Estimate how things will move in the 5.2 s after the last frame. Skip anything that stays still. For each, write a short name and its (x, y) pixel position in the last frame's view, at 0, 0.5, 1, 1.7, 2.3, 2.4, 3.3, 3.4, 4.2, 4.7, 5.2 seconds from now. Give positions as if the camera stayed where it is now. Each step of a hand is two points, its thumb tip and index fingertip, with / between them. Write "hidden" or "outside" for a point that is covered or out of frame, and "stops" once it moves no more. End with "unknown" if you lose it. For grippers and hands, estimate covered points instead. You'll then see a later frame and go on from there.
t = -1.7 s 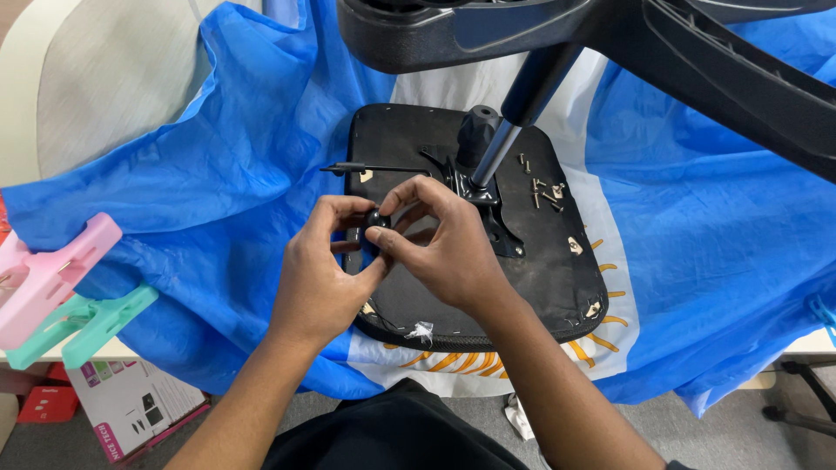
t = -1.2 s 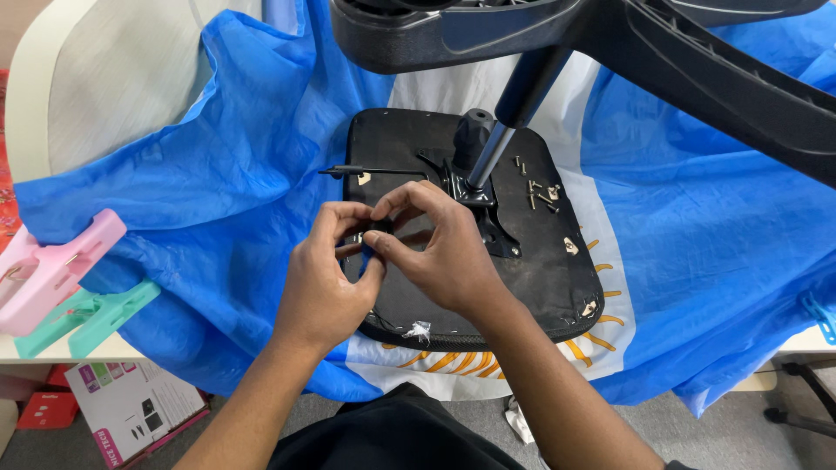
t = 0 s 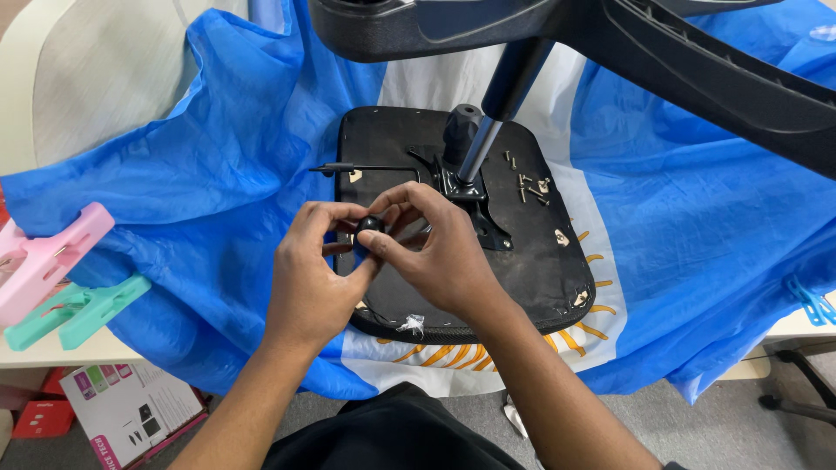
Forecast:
screwdriver with black and blue handle: (367, 238) (363, 240) (363, 236) (375, 234) (367, 229) (365, 232) (362, 230) (363, 232) (360, 234) (337, 233) (326, 230)
left hand: (381, 249)/(363, 214) (375, 246)/(359, 212) (372, 248)/(363, 212) (385, 249)/(359, 195) (381, 243)/(361, 206) (386, 254)/(359, 213) (369, 247)/(353, 197) (376, 246)/(356, 205) (369, 249)/(355, 201) (344, 245)/(320, 206) (329, 247)/(320, 205)
right hand: (365, 242)/(377, 216) (357, 247)/(376, 220) (366, 246)/(375, 216) (368, 236)/(382, 210) (361, 238)/(370, 208) (356, 242)/(371, 214) (365, 227)/(375, 212) (362, 230)/(373, 212) (359, 240)/(373, 219) (331, 240)/(339, 211) (325, 239)/(333, 209)

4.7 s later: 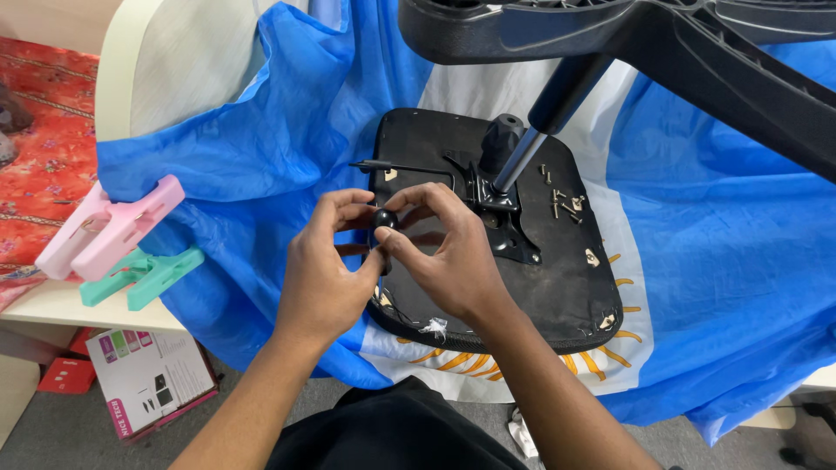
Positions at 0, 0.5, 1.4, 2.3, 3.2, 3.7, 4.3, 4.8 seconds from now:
screwdriver with black and blue handle: (383, 230) (372, 226) (385, 235) (397, 238) (396, 246) (401, 235) (391, 223) (400, 232)
left hand: (387, 243)/(369, 201) (373, 243)/(370, 201) (387, 251)/(382, 216) (404, 254)/(396, 222) (413, 259)/(394, 219) (411, 248)/(396, 218) (405, 239)/(382, 209) (419, 244)/(393, 200)
right hand: (378, 237)/(388, 209) (372, 234)/(382, 206) (383, 246)/(397, 219) (394, 240)/(407, 220) (390, 243)/(404, 224) (406, 235)/(415, 219) (394, 229)/(406, 212) (404, 227)/(417, 215)

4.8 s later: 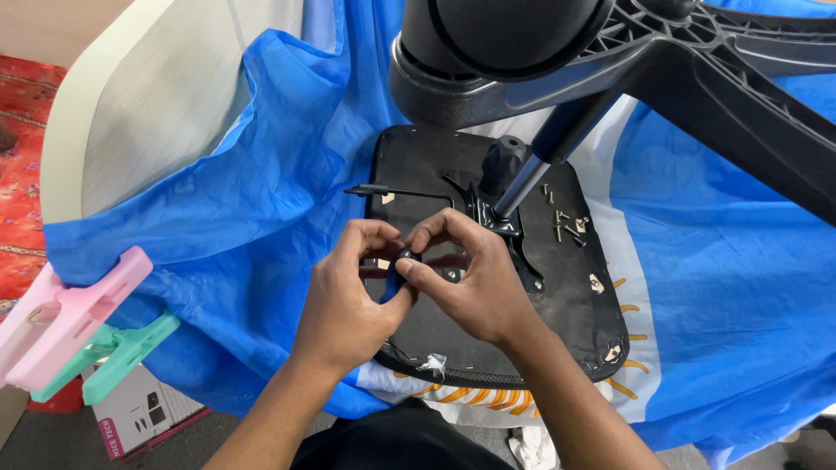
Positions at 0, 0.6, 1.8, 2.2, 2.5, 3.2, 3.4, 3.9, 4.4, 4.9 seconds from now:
screwdriver with black and blue handle: (400, 270) (409, 277) (403, 275) (408, 280) (403, 281) (396, 282) (386, 279) stops
left hand: (419, 282)/(392, 235) (432, 284)/(416, 249) (427, 287)/(400, 242) (429, 293)/(405, 255) (425, 296)/(396, 261) (407, 297)/(390, 261) (400, 293)/(392, 254) (403, 288)/(389, 253) (407, 275)/(378, 253) (410, 291)/(382, 257)
right hand: (404, 267)/(417, 252) (403, 270)/(428, 258) (407, 271)/(416, 253) (407, 274)/(418, 257) (392, 274)/(413, 262) (388, 270)/(414, 257) (387, 268)/(401, 256) (383, 265)/(390, 251) (383, 272)/(389, 255) (376, 268)/(406, 258)

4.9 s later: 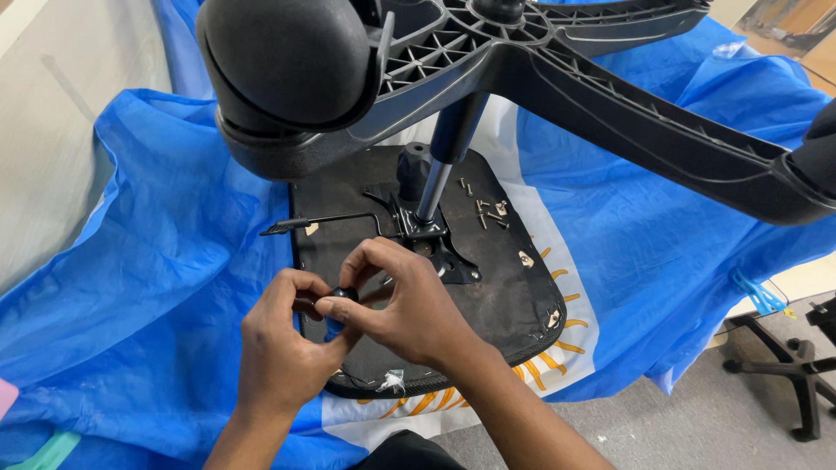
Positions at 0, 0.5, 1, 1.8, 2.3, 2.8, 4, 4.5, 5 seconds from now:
screwdriver with black and blue handle: (338, 311) (346, 305) (343, 285) (324, 258) (340, 272) (327, 266) (201, 263) (189, 286) (196, 290)
left hand: (364, 317)/(327, 293) (366, 312)/(329, 293) (356, 315)/(337, 286) (359, 312)/(330, 285) (365, 307)/(330, 290) (363, 306)/(328, 289) (348, 315)/(331, 276) (350, 322)/(333, 283) (351, 327)/(334, 289)
right hand: (324, 310)/(351, 289) (329, 308)/(353, 289) (325, 304)/(354, 287) (315, 306)/(359, 291) (323, 307)/(360, 294) (342, 307)/(343, 283) (319, 295)/(336, 280) (314, 305)/(345, 288) (316, 308)/(347, 294)

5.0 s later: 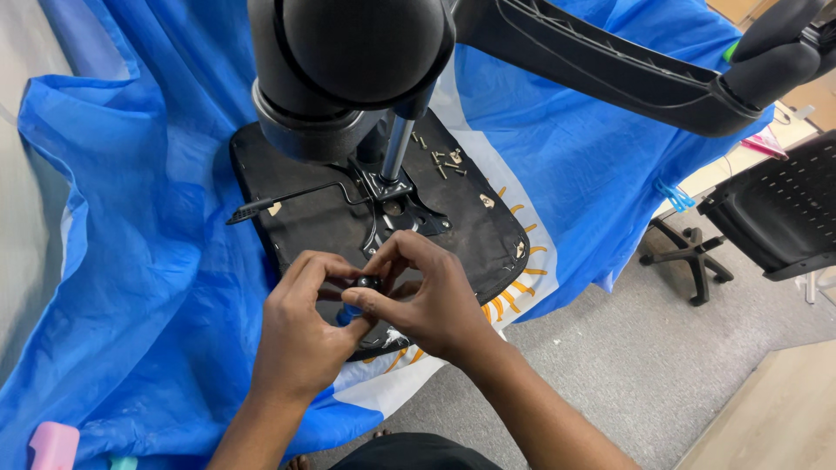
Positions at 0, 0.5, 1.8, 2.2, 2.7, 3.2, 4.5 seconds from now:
screwdriver with black and blue handle: (357, 300) (380, 291) (446, 255) (438, 259) (434, 261) (434, 261) hidden
small metal screw: (441, 171) (441, 171) (448, 183) (422, 194) (377, 213) (312, 273) hidden
left hand: (380, 307)/(356, 275) (390, 301)/(378, 265) (422, 297)/(424, 268) (417, 309)/(426, 285) (354, 275)/(352, 254) (306, 286)/(303, 272) (302, 282)/(299, 274)
right hand: (348, 296)/(371, 277) (366, 292)/(392, 277) (449, 209)/(440, 187) (450, 205)/(450, 201) (377, 221)/(373, 210) (325, 272)/(315, 261) (310, 280)/(321, 279)

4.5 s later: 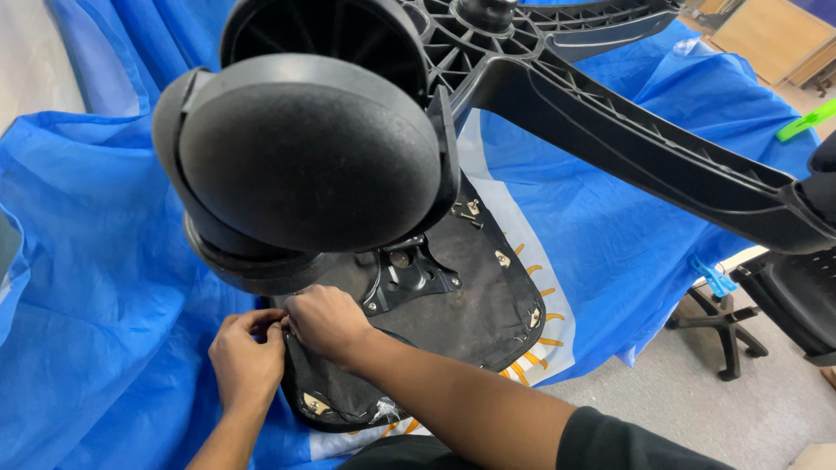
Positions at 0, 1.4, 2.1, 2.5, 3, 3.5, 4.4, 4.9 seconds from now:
left hand: (279, 322)/(277, 313) (285, 322)/(262, 328) (295, 326)/(269, 322) (293, 324)/(275, 321) (293, 322)/(276, 321) (292, 318)/(275, 308) (295, 343)/(282, 326) (300, 337)/(287, 327)
right hand: (287, 321)/(299, 320) (280, 321)/(270, 313) (286, 317)/(269, 311) (268, 313)/(259, 308) (276, 315)/(270, 309) (272, 329)/(261, 319) (284, 329)/(271, 312) (282, 331)/(267, 308)

